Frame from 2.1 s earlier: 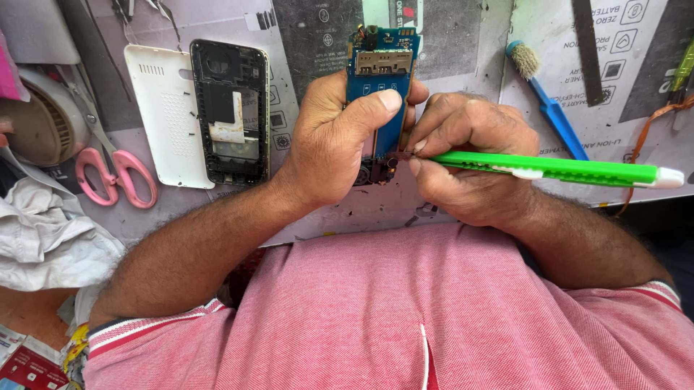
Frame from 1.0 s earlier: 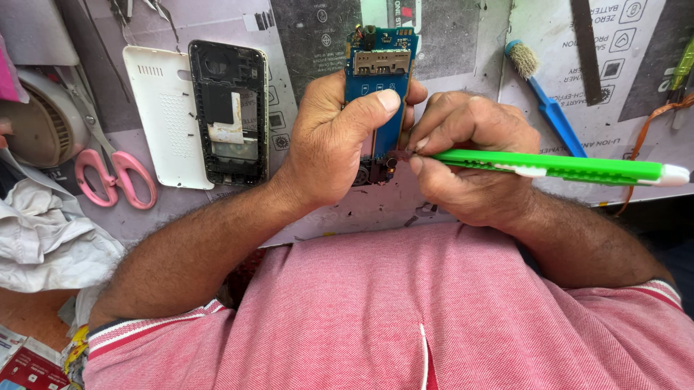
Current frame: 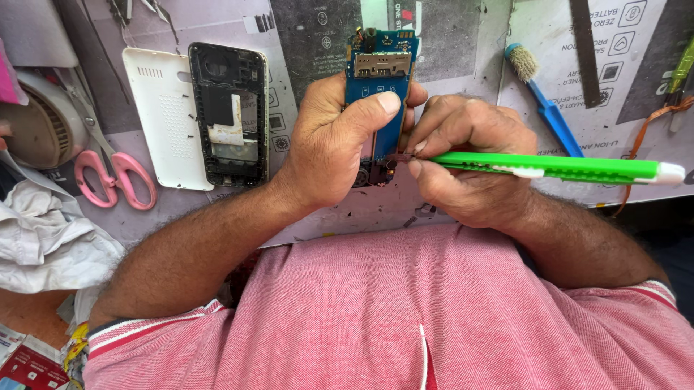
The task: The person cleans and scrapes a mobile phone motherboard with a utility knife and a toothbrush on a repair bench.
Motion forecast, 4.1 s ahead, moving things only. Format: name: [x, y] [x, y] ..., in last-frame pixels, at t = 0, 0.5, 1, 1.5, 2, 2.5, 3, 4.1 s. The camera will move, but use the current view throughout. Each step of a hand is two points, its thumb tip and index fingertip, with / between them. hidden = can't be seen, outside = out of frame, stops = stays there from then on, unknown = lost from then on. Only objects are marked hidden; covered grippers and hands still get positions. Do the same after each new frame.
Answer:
blue phone motherboard: [380, 106] [377, 106] [378, 105] [381, 107] [382, 107] [382, 107] [372, 127] [378, 102]
green utility knife: [544, 167] [542, 170] [544, 167] [544, 170] [546, 173] [546, 187] [521, 223] [617, 238]
left hand: [387, 100]/[414, 97] [385, 100]/[412, 96] [387, 98]/[413, 95] [387, 101]/[414, 98] [389, 100]/[416, 97] [390, 100]/[416, 97] [364, 99]/[412, 109] [365, 34]/[429, 80]
right hand: [414, 157]/[430, 149] [411, 160]/[427, 152] [412, 156]/[431, 145] [412, 158]/[430, 150] [410, 161]/[429, 150] [420, 162]/[447, 149] [431, 149]/[467, 158] [545, 199]/[525, 165]

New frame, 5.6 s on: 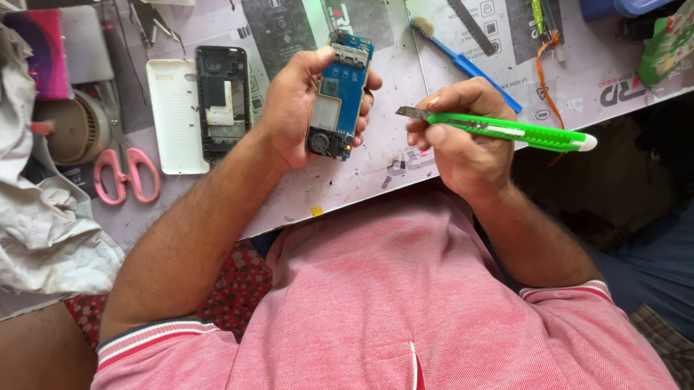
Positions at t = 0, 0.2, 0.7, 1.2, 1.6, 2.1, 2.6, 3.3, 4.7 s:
blue phone motherboard: [340, 95] [346, 107] [347, 109] [345, 108] [345, 108] [347, 108] [345, 109] [346, 109] [352, 113]
green utility knife: [497, 128] [481, 130] [445, 111] [440, 101] [437, 100] [438, 95] [436, 96] [435, 102] [440, 115]
left hand: [322, 48]/[374, 81] [333, 62]/[382, 88] [333, 61]/[384, 86] [325, 46]/[384, 80] [333, 57]/[383, 83] [335, 66]/[381, 84] [336, 66]/[380, 85] [334, 64]/[383, 86] [344, 78]/[383, 96]
right hand: [434, 127]/[442, 106] [411, 126]/[421, 105] [412, 111]/[417, 96] [420, 102]/[423, 89] [418, 101]/[418, 91] [420, 97]/[421, 89] [417, 97]/[418, 89] [416, 104]/[416, 94] [416, 117]/[421, 104]

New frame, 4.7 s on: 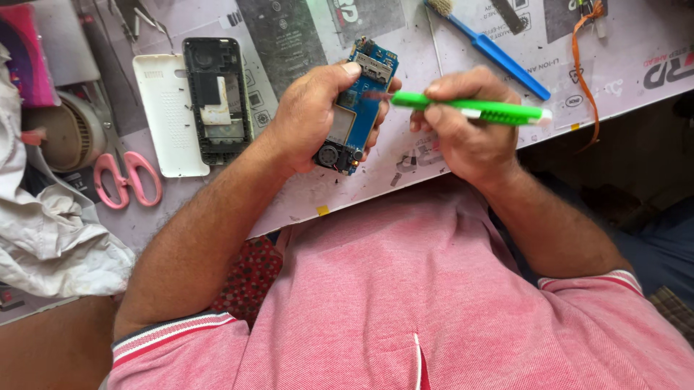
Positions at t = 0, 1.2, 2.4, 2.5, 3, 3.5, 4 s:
left hand: [350, 67]/[395, 84] [352, 64]/[396, 83] [348, 63]/[395, 83] [345, 62]/[395, 81] stops
right hand: [432, 109]/[438, 95] [430, 104]/[434, 91] [435, 107]/[448, 88] [436, 106]/[449, 90] [461, 111]/[461, 94] [475, 104]/[466, 90] [470, 110]/[464, 98]

